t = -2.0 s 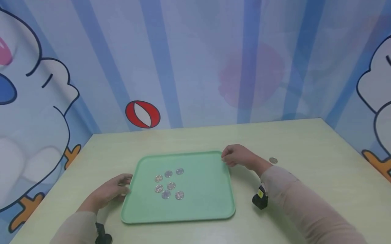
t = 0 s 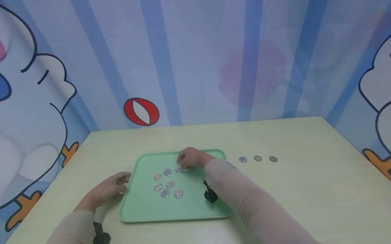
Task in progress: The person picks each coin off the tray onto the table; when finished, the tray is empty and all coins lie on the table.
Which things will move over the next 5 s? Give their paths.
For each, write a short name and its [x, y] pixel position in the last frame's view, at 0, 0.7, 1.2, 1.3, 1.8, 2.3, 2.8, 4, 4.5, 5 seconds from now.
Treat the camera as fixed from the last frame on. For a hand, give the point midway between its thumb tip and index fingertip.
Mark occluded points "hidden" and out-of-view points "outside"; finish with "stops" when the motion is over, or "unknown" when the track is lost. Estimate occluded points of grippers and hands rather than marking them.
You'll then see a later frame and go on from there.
silver coin: [179, 169] [178, 171] [178, 172] [179, 171] [180, 169] [182, 164] [191, 162] [224, 157] [243, 158] [259, 156]
right hand: [181, 162] [179, 166] [179, 166] [180, 165] [182, 163] [183, 159] [191, 156] [223, 151] [240, 151] [255, 150]

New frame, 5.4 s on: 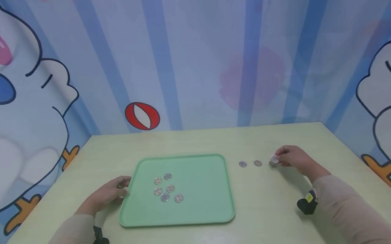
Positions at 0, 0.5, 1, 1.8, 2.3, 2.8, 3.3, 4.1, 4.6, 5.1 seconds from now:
silver coin: [275, 159] [287, 159] [288, 162] stops
right hand: [268, 154] [279, 155] [281, 159] [285, 158] [281, 154] [270, 152] [252, 158] [217, 168] [200, 174] [187, 180]

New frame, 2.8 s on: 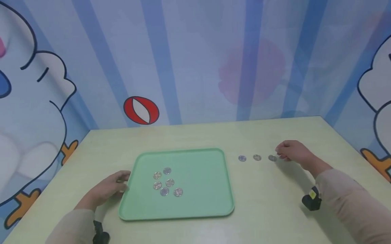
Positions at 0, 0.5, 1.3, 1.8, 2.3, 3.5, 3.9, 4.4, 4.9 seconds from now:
right hand: [269, 147] [252, 153] [216, 163] [199, 169] [186, 175] [179, 185] [179, 187] [180, 186] [181, 183]

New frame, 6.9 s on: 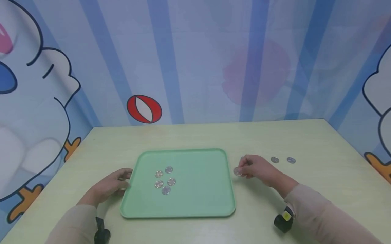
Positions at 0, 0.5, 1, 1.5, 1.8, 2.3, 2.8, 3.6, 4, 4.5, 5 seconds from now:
silver coin: [238, 171] [248, 174] [249, 175] stops
right hand: [234, 166] [244, 167] [245, 168] [245, 169] [246, 168] [244, 167] [234, 165] [207, 164] [194, 167] [181, 173] [176, 176]

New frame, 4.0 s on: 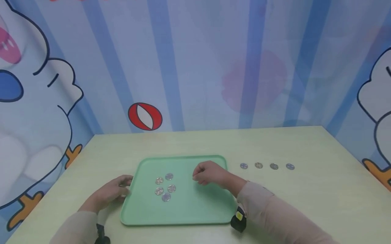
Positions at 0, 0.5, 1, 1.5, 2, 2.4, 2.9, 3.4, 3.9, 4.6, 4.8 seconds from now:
silver coin: [172, 188] [172, 188] [172, 188] [172, 188] [171, 188] [172, 189] [173, 186] [181, 181] [201, 177] [227, 170] [235, 171]
right hand: [194, 173] [182, 179] [176, 182] [173, 182] [173, 183] [175, 182] [176, 179] [182, 175] [201, 170] [226, 165] [234, 165]

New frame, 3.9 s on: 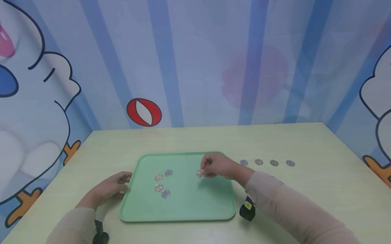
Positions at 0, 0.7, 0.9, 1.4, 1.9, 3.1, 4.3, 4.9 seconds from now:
silver coin: [200, 174] [227, 167] [235, 168] [257, 170] [264, 175] [265, 178] stops
right hand: [201, 167] [226, 162] [234, 162] [252, 164] [259, 168] [260, 172] [244, 166] [221, 167]

